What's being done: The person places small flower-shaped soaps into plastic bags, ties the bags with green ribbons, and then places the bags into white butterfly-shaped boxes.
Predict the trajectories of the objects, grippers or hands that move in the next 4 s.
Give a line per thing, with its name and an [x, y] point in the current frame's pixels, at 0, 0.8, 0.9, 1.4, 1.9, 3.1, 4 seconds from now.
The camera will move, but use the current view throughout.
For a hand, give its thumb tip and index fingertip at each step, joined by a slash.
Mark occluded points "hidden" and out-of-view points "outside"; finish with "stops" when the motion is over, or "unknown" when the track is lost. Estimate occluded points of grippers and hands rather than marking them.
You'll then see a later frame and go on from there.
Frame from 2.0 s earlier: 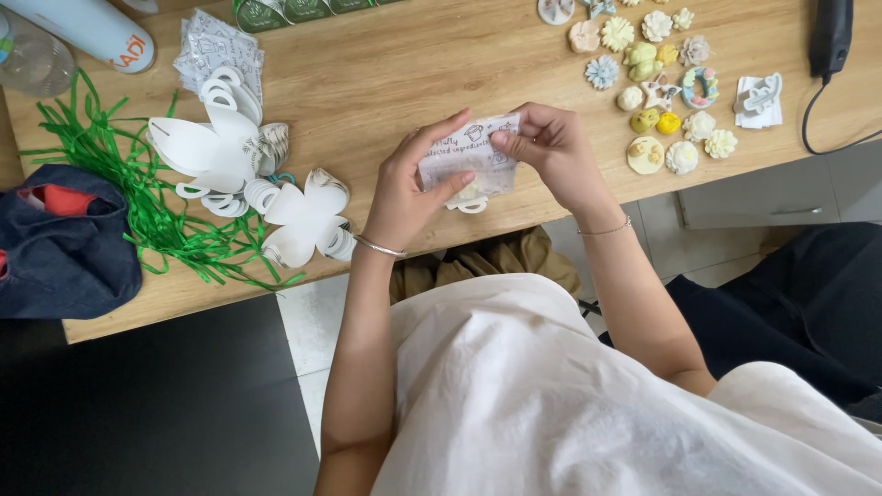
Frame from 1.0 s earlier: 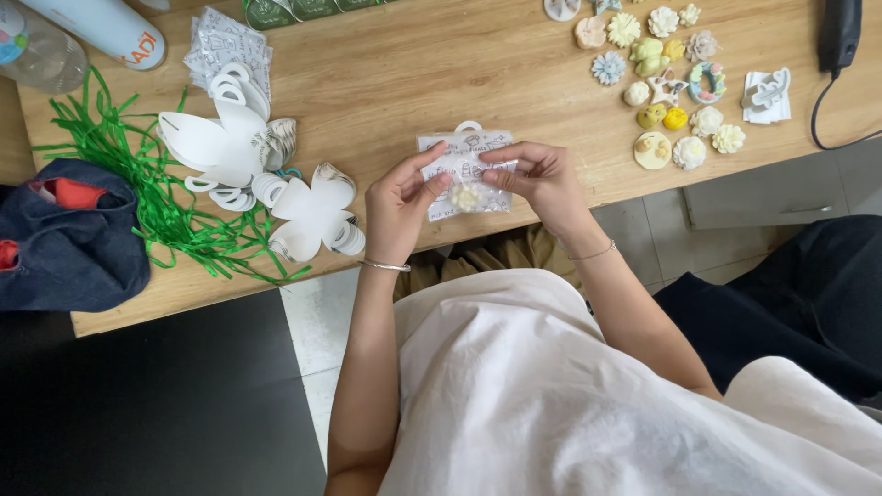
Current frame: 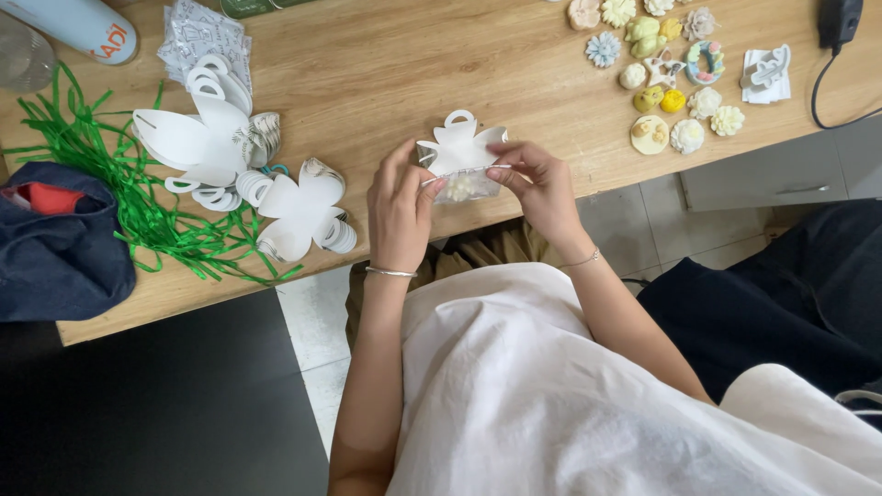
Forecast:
printed plastic bag with flower soap: [464, 183] [498, 167] [480, 171] [458, 179] [448, 185] hidden hidden
green and white butterfly-shaped box: [462, 149] [460, 163] [456, 163] [460, 187] [451, 192] [444, 194] [426, 181]
left hand: [440, 179]/[427, 179] [456, 175]/[430, 146] [452, 171]/[436, 121] [417, 204]/[427, 154] [443, 202]/[408, 160] [447, 187]/[430, 174] [437, 191]/[419, 160]
right hand: [491, 173]/[494, 168] [507, 155]/[506, 164] [487, 155]/[489, 163] [458, 171]/[461, 166] [444, 179]/[448, 173] [464, 191]/[446, 191] [446, 173]/[442, 156]

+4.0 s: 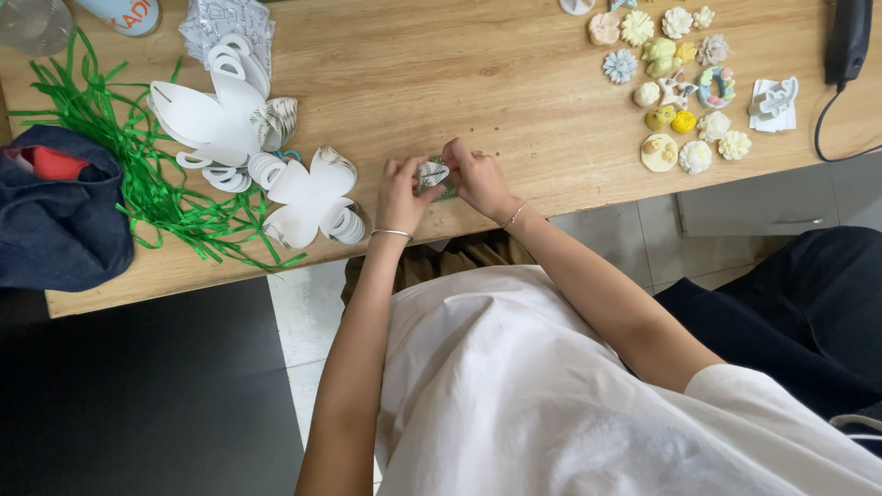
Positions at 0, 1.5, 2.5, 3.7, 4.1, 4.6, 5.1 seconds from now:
green and white butterfly-shaped box: [434, 178] [439, 181] [457, 185] [449, 179] stops
green ribbon: hidden hidden hidden [134, 165] [386, 126] [490, 163] [482, 205]
left hand: [442, 190]/[426, 158] [432, 187]/[423, 170] [447, 181]/[442, 183] [154, 165]/[152, 163] [403, 204]/[401, 191] [436, 264]/[440, 257] [448, 237]/[438, 215]
right hand: [452, 173]/[449, 155] [447, 189]/[442, 170] [455, 188]/[452, 181] [463, 187]/[454, 186] [421, 172]/[406, 164] [506, 126]/[484, 125] [498, 145]/[498, 149]

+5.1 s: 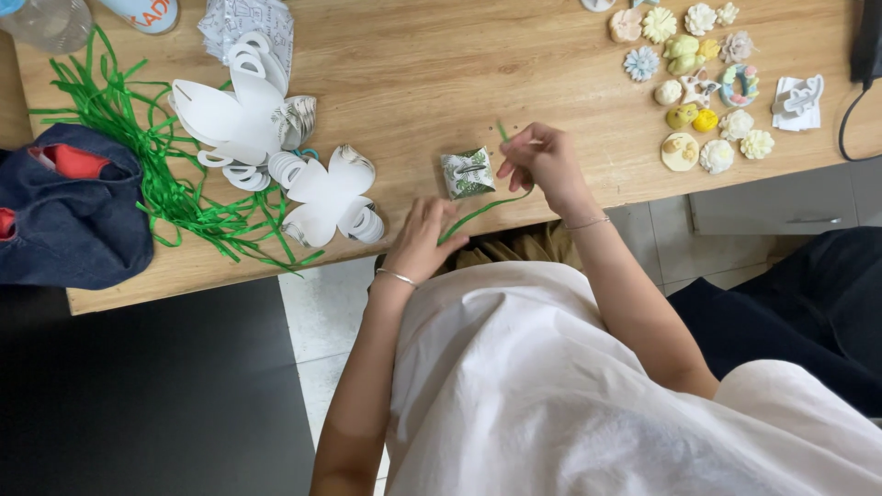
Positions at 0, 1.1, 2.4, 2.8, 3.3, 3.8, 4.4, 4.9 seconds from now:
green ribbon: [493, 204] [490, 220] [478, 164] [485, 161] [496, 144] [476, 160] [477, 173] [482, 167]
left hand: [459, 235]/[450, 213] [468, 178]/[465, 168] [405, 137]/[407, 137] [476, 147]/[475, 132] [486, 146]/[480, 139] [483, 154]/[473, 148] [481, 176]/[473, 167] [481, 154]/[483, 165]
right hand: [510, 145]/[510, 149] [490, 169]/[490, 172] [526, 164]/[518, 158] [523, 167]/[509, 147] [502, 142]/[492, 147] [484, 169]/[484, 162] [483, 179]/[483, 172] [497, 163]/[496, 167]

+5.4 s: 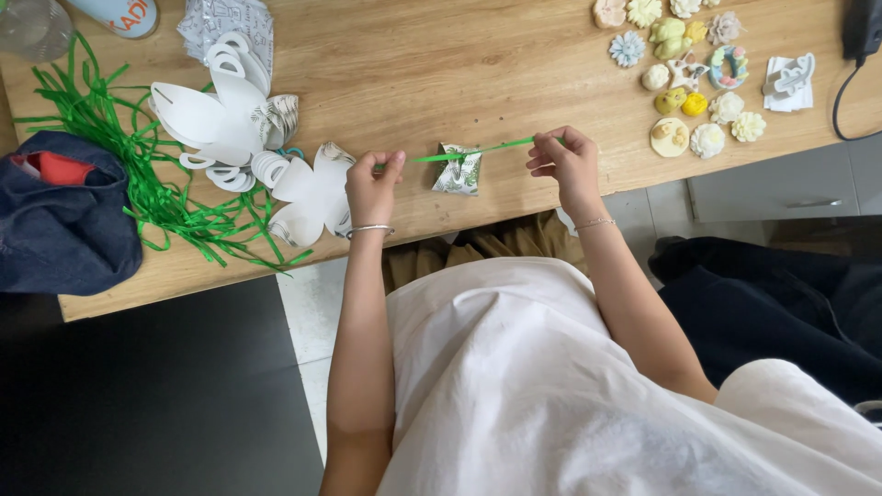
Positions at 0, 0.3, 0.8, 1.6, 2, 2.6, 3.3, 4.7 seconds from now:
green and white butterfly-shaped box: [458, 168] [458, 168] [470, 162] [478, 173] [481, 176] [481, 176] [481, 176] [461, 185]
green ribbon: [462, 154] [461, 158] [467, 152] [477, 168] [477, 167] [485, 169] [473, 157] [456, 158]
left hand: [403, 153]/[398, 160] [380, 160]/[371, 172] [372, 158]/[361, 170] [464, 174]/[463, 160] [459, 169]/[453, 169] [463, 161]/[468, 170] [466, 152]/[464, 148] [460, 168]/[446, 150]
right hand: [540, 135]/[538, 142] [553, 141]/[552, 146] [563, 132]/[561, 140] [491, 178]/[494, 158] [504, 168]/[506, 164] [505, 159]/[502, 171] [487, 128]/[481, 134] [466, 163]/[465, 149]

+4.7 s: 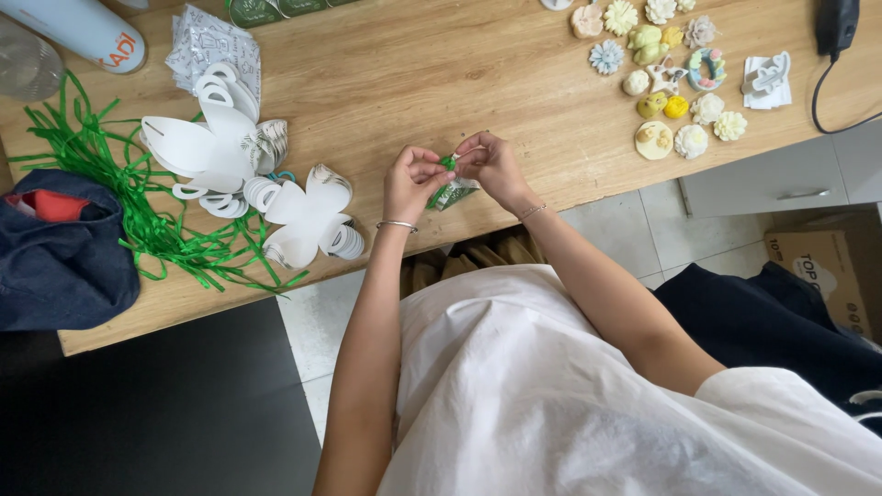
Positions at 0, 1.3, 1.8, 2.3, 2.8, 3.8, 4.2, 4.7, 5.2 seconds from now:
green and white butterfly-shaped box: [452, 190] [461, 190] [460, 193] [461, 194] [464, 190] [447, 183] [438, 192] outside outside
green ribbon: [448, 164] [458, 177] [452, 177] [459, 179] [456, 171] [444, 176] [427, 187] outside outside
left hand: [452, 174]/[437, 156] [449, 180]/[450, 175] [453, 181]/[445, 174] [452, 181]/[449, 174] [461, 180]/[444, 168] [425, 197]/[409, 192] [416, 195]/[406, 184] [365, 219]/[362, 217] [355, 225]/[349, 220]
right hand: [458, 169]/[456, 155] [458, 166]/[456, 164] [455, 171]/[454, 169] [464, 171]/[457, 161] [461, 169]/[459, 154] [471, 159]/[480, 147] [454, 189]/[432, 176] outside outside

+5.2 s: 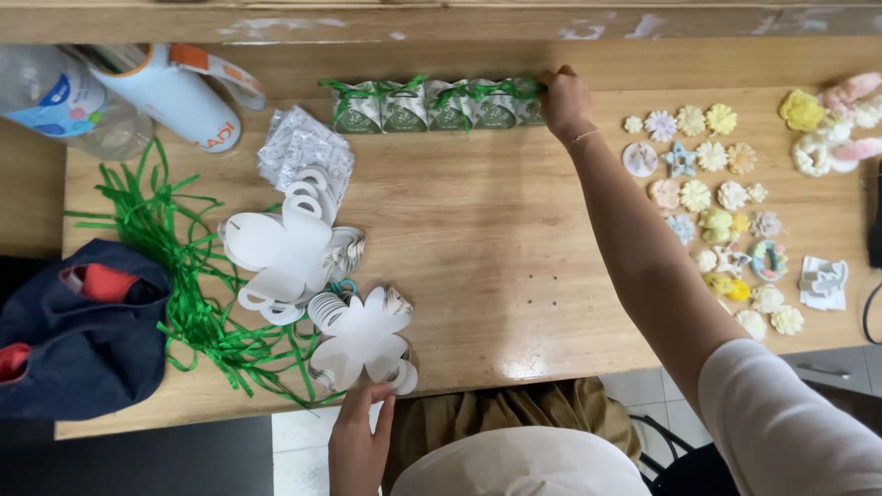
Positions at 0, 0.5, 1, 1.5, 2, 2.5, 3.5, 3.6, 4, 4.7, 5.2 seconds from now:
green and white butterfly-shaped box: [361, 335] [361, 335] [340, 346] [342, 351] [382, 418] [530, 318] [509, 318] stops
empty printed plastic bag: hidden hidden hidden hidden hidden hidden [282, 141] [288, 139] [329, 202] [524, 357] [519, 385]
left hand: [389, 398]/[383, 390] [374, 393]/[362, 375] [373, 392]/[368, 376] [354, 376]/[348, 365] [442, 463]/[446, 462] [430, 453]/[428, 445] [276, 150]/[253, 123] [282, 149]/[257, 118] [321, 202]/[320, 203] [507, 359]/[506, 313] [505, 375]/[504, 342]
right hand: [544, 90]/[537, 79] [497, 256]/[491, 237] [477, 379]/[468, 374] [468, 390]/[460, 385] [447, 428]/[451, 374] [546, 343]/[534, 333] [531, 352]/[518, 342] [526, 347]/[514, 339] [507, 344]/[497, 339] [528, 331]/[535, 316] [516, 381]/[526, 347]

